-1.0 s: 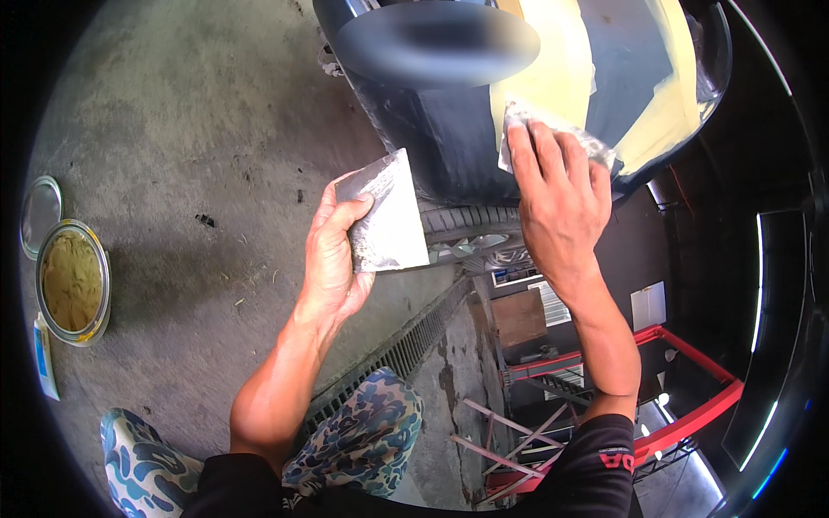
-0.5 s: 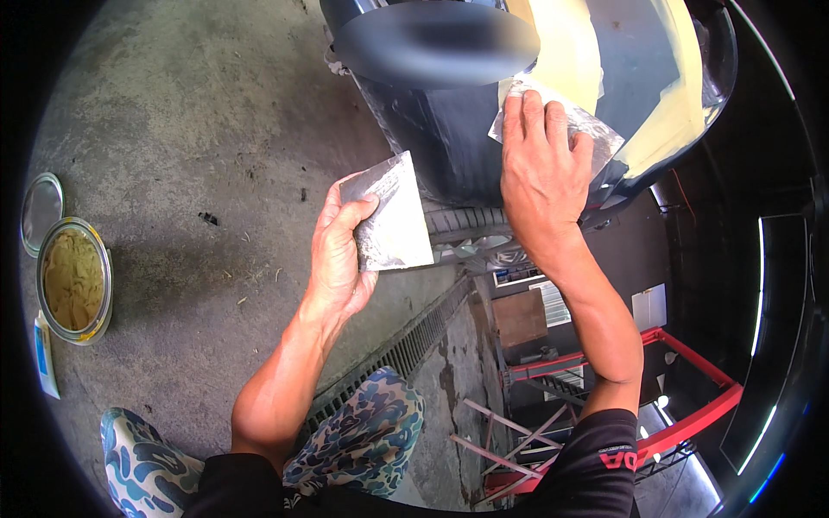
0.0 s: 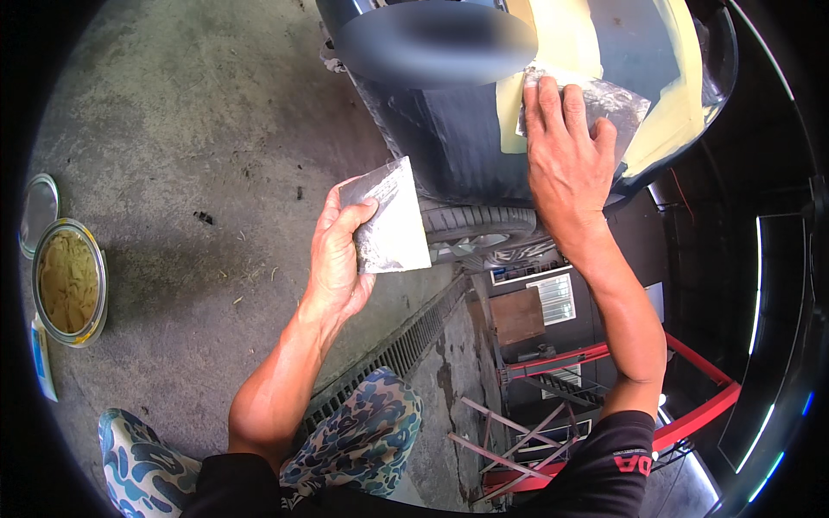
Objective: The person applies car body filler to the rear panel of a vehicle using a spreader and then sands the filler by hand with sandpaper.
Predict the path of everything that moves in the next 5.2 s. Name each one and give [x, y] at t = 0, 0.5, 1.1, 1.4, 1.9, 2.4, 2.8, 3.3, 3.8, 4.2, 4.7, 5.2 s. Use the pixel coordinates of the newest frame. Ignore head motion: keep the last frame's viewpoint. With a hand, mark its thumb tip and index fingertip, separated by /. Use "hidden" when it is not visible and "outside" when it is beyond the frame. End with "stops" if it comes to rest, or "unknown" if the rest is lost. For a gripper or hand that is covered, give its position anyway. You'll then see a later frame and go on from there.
small metal filler spreader: [387, 219] [389, 220] [401, 245] [397, 241] [374, 273] [302, 223] [358, 271] [497, 413] [810, 218] hidden [784, 265] [750, 291]
large metal filler spreader: [583, 114] [593, 87] [496, 219] [478, 262] [435, 271] [337, 315] [373, 332] [447, 364] [791, 228] [788, 310] [773, 318] [740, 298]
left hand: [371, 203]/[373, 178] [373, 202]/[374, 179] [392, 222]/[399, 185] [378, 221]/[379, 183] [372, 264]/[359, 242] [288, 219]/[274, 194] [341, 259]/[319, 234] [550, 450]/[337, 444] unknown
right hand: [544, 126]/[545, 89] [563, 107]/[547, 62] [491, 199]/[526, 173] [481, 243]/[498, 234] [448, 290]/[441, 259] [338, 311]/[328, 299] [271, 354]/[267, 349] [473, 340]/[431, 322] [801, 247]/[785, 216] [783, 335]/[792, 293] [772, 337]/[784, 300] [739, 300]/[743, 281]

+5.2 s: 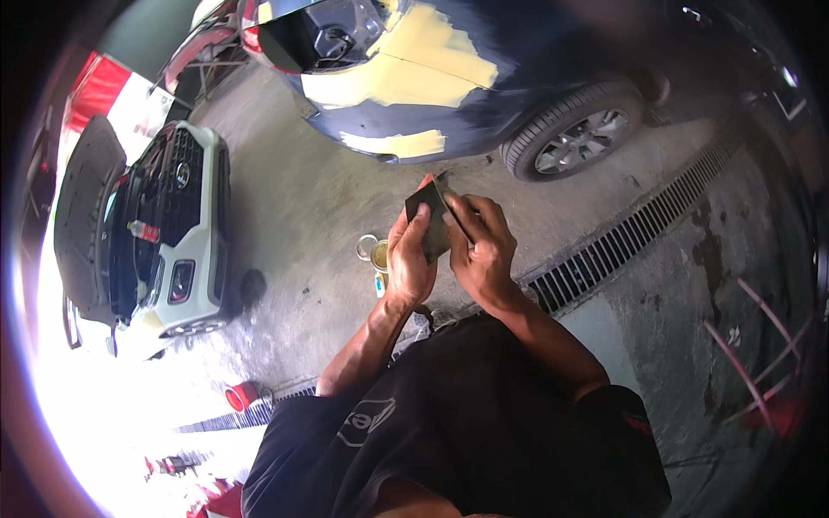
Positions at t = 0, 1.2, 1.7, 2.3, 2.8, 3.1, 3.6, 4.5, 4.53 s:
small metal filler spreader: [427, 218] [511, 212] [486, 194] [461, 263] [347, 300] [349, 314] [324, 335] [267, 393] [265, 397]
large metal filler spreader: [455, 216] [552, 158] [536, 211] [508, 243] [437, 233] [358, 301] [308, 354] [235, 378] [233, 381]
left hand: [421, 207]/[433, 181] [486, 212]/[473, 200] [474, 181]/[454, 171] [441, 251]/[439, 236] [329, 290]/[331, 276] [322, 303]/[333, 290] [305, 320]/[305, 308] [258, 399]/[257, 385] [256, 403]/[255, 390]
right hand: [452, 219]/[451, 194] [572, 158]/[553, 143] [531, 211]/[518, 207] [486, 215]/[480, 207] [432, 241]/[419, 224] [381, 315]/[344, 317] [336, 378]/[312, 383] [165, 333]/[175, 336] [150, 335]/[159, 337]

